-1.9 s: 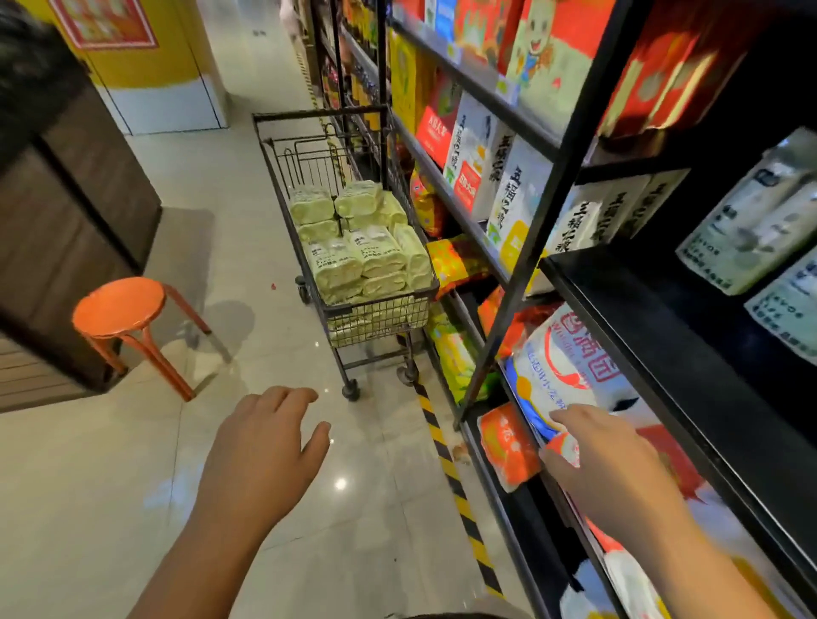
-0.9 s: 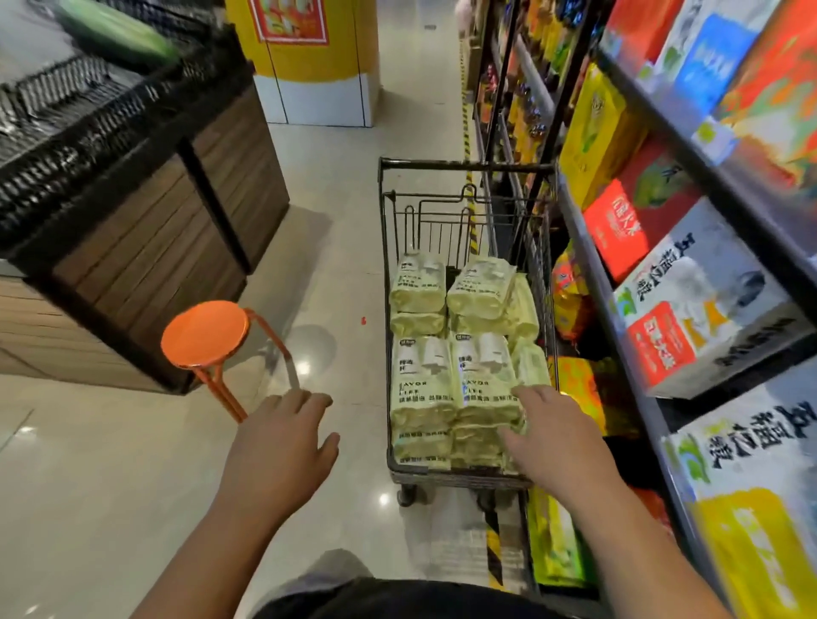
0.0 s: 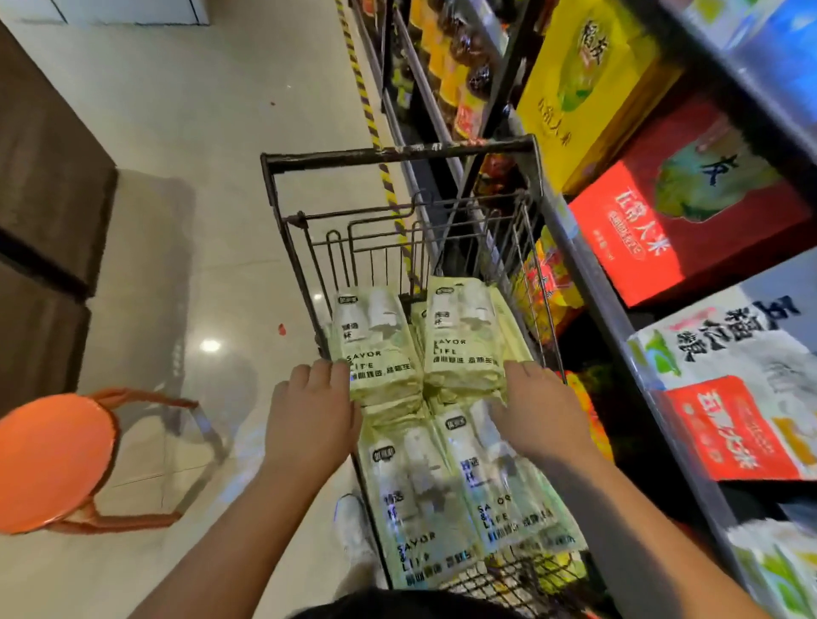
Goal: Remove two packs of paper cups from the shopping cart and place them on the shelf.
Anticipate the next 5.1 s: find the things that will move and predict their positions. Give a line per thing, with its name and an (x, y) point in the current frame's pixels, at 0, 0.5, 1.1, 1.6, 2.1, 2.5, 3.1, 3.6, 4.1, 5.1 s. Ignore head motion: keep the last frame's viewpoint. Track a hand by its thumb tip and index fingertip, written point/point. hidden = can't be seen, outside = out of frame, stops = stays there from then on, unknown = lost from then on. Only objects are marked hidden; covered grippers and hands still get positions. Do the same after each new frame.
green pack of paper cups: (374, 342) (374, 342) (385, 341) (409, 366) (474, 417) outside hidden hidden hidden hidden
green pack of paper cups: (461, 332) (461, 332) (467, 331) (500, 364) (632, 503) outside hidden hidden hidden hidden
left hand: (346, 422)/(332, 387) (385, 349)/(355, 328) (410, 361)/(378, 354) (425, 400)/(380, 369) (478, 488)/(438, 404) outside/(644, 617) unknown
right hand: (494, 403)/(508, 377) (459, 350)/(495, 330) (466, 361)/(490, 359) (510, 407)/(522, 379) (595, 557)/(629, 509) outside unknown

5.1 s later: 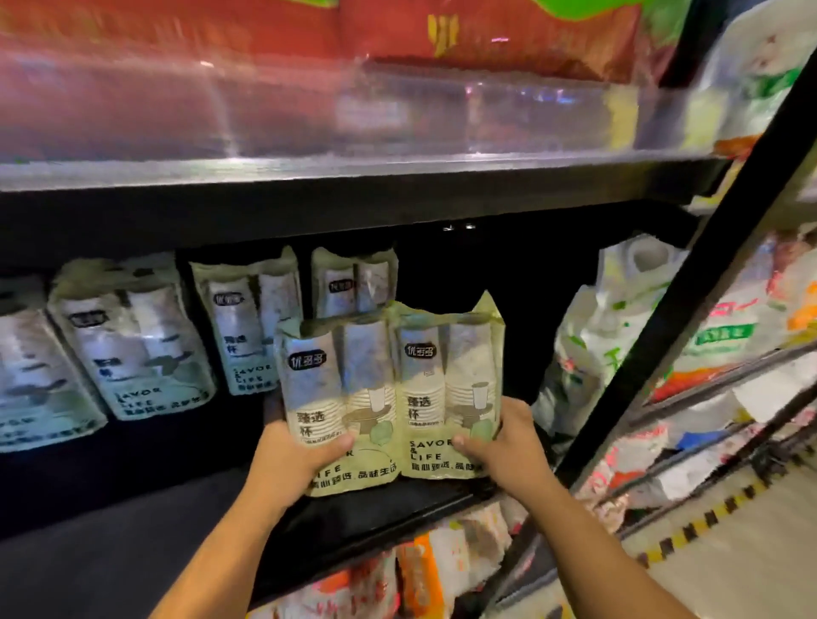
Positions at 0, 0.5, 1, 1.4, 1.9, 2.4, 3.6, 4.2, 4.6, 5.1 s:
green pack of paper cups: (337, 402) (365, 401) (360, 388) (357, 388) (361, 386) (396, 391) (448, 316) (445, 314) (445, 314) hidden
green pack of paper cups: (448, 389) (485, 346) (462, 314) (442, 299) (433, 292) (464, 275) (464, 275) (464, 275) hidden hidden
left hand: (351, 449)/(337, 434) (378, 441)/(327, 413) (374, 431)/(336, 408) (384, 434)/(338, 406) (385, 435)/(362, 403) (410, 450)/(368, 416) (363, 468)/(346, 440) (361, 478)/(340, 456) outside unknown
right hand: (456, 442)/(458, 412) (463, 395)/(477, 373) (452, 352)/(474, 334) (436, 333)/(449, 312) (436, 327)/(470, 304) (409, 439)/(419, 396) (453, 349)/(467, 323) (461, 448)/(460, 419) outside outside

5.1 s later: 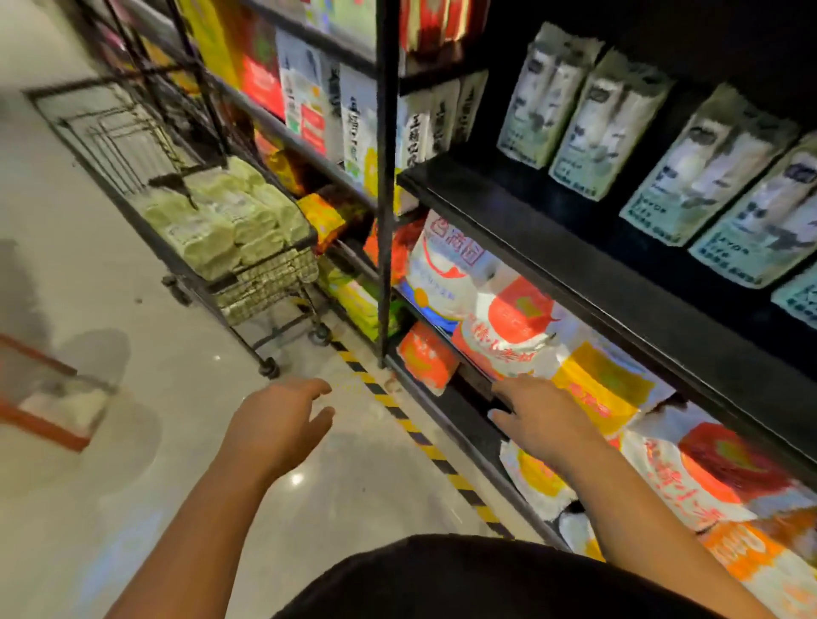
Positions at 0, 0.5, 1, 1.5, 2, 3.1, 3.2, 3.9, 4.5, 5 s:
green pack of paper cups: (158, 204) (158, 204) (158, 204) (158, 204) (158, 204) (165, 198) (166, 195) (156, 170) (139, 117) (217, 93)
green pack of paper cups: (211, 185) (211, 185) (211, 185) (211, 185) (211, 185) (206, 184) (206, 182) (197, 154) (203, 113) (270, 103)
left hand: (330, 402)/(328, 382) (213, 337)/(207, 324) (179, 256)/(171, 254) (135, 202)/(129, 198) (141, 187)/(135, 186) (176, 185)/(143, 204) (175, 181)/(151, 202) (165, 172)/(141, 175) (129, 130)/(119, 123) (190, 123)/(196, 96)
right hand: (487, 411)/(490, 393) (344, 300)/(345, 293) (273, 213)/(273, 208) (231, 184)/(239, 184) (220, 164)/(229, 166) (198, 184)/(231, 174) (202, 181)/(227, 172) (188, 151)/(215, 151) (193, 127)/(221, 115) (245, 125)/(288, 117)

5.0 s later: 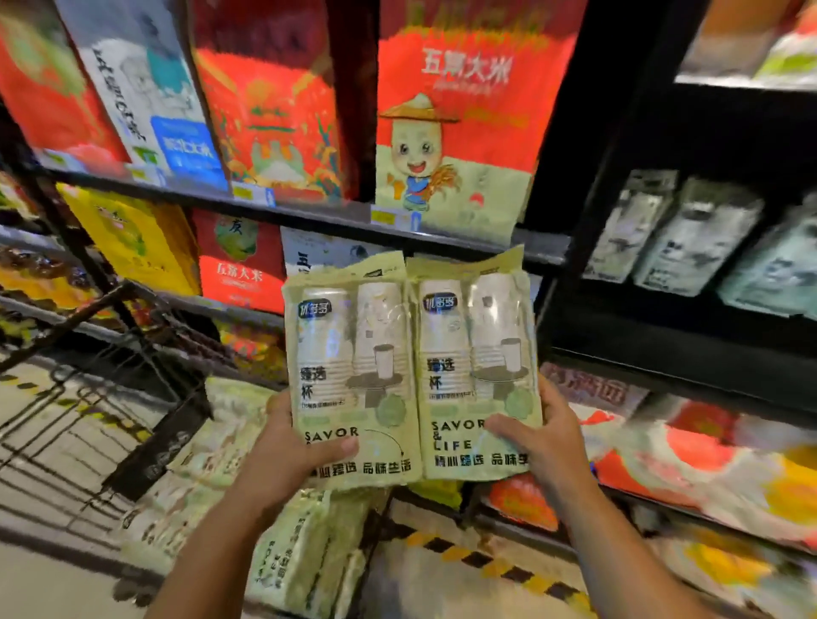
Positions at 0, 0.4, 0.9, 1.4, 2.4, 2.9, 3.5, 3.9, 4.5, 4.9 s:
green pack of paper cups: (351, 374) (605, 406) outside outside outside outside outside outside outside outside
green pack of paper cups: (475, 368) (784, 460) outside outside outside outside outside outside outside outside
left hand: (362, 450)/(331, 395) (665, 499)/(594, 410) outside outside outside outside outside outside outside outside
right hand: (490, 426)/(511, 377) (801, 535)/outside outside outside outside outside outside outside outside outside

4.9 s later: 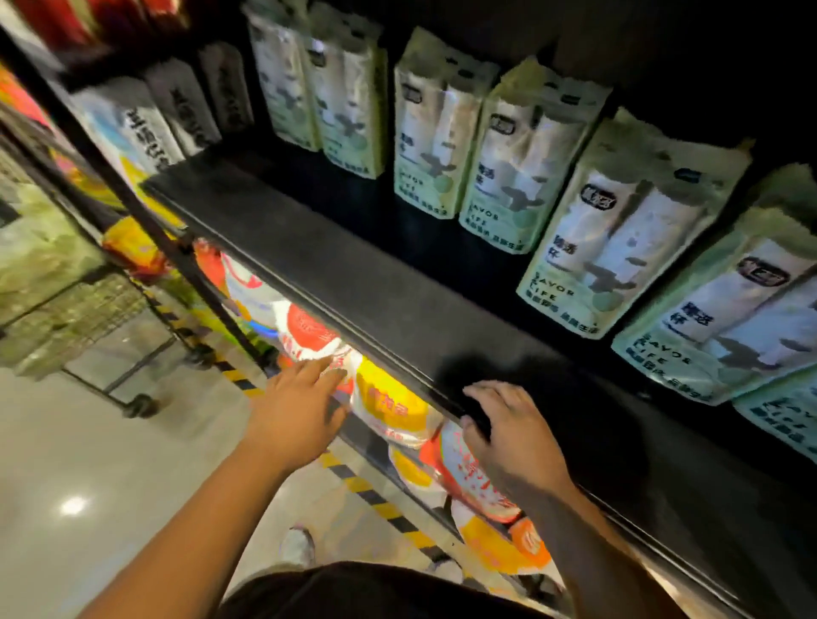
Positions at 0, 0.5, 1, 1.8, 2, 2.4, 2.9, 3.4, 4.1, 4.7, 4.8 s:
green pack of paper cups: hidden (13, 251) (13, 251) (13, 251) (13, 251) (13, 251) (13, 251) (13, 251) (9, 247) outside outside
left hand: (346, 410)/(337, 385) outside outside outside outside outside outside outside outside outside outside
right hand: (466, 419)/(465, 393) (185, 421)/(194, 385) (3, 393)/(19, 357) outside outside outside outside outside/(7, 226) outside/(21, 219) outside outside

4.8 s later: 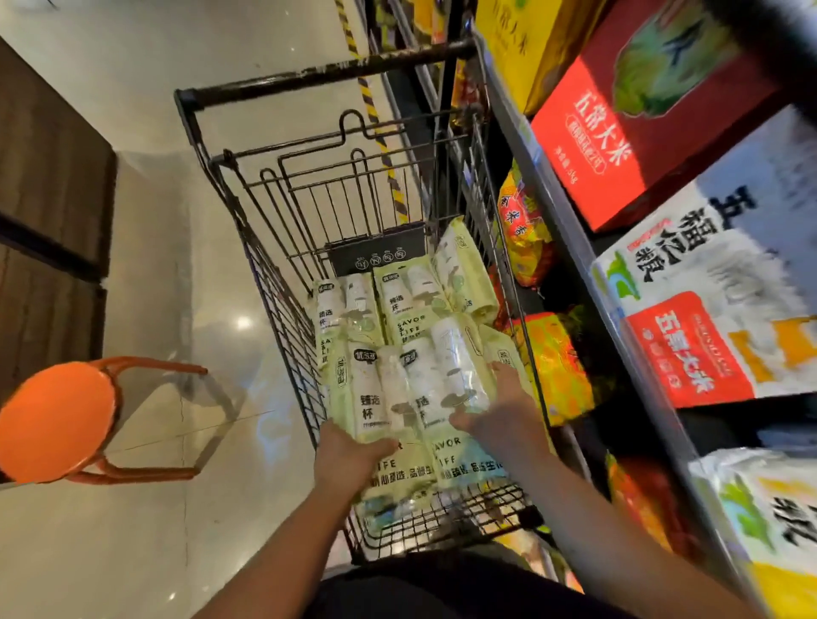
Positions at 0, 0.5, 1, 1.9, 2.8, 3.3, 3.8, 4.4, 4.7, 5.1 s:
green pack of paper cups: (380, 421) (401, 461) outside hidden hidden hidden hidden hidden hidden hidden
green pack of paper cups: (451, 402) (554, 575) outside hidden hidden hidden hidden hidden hidden hidden
left hand: (398, 446)/(358, 434) (373, 555)/(367, 462) outside unknown
right hand: (451, 417)/(488, 367) outside/(612, 594) unknown

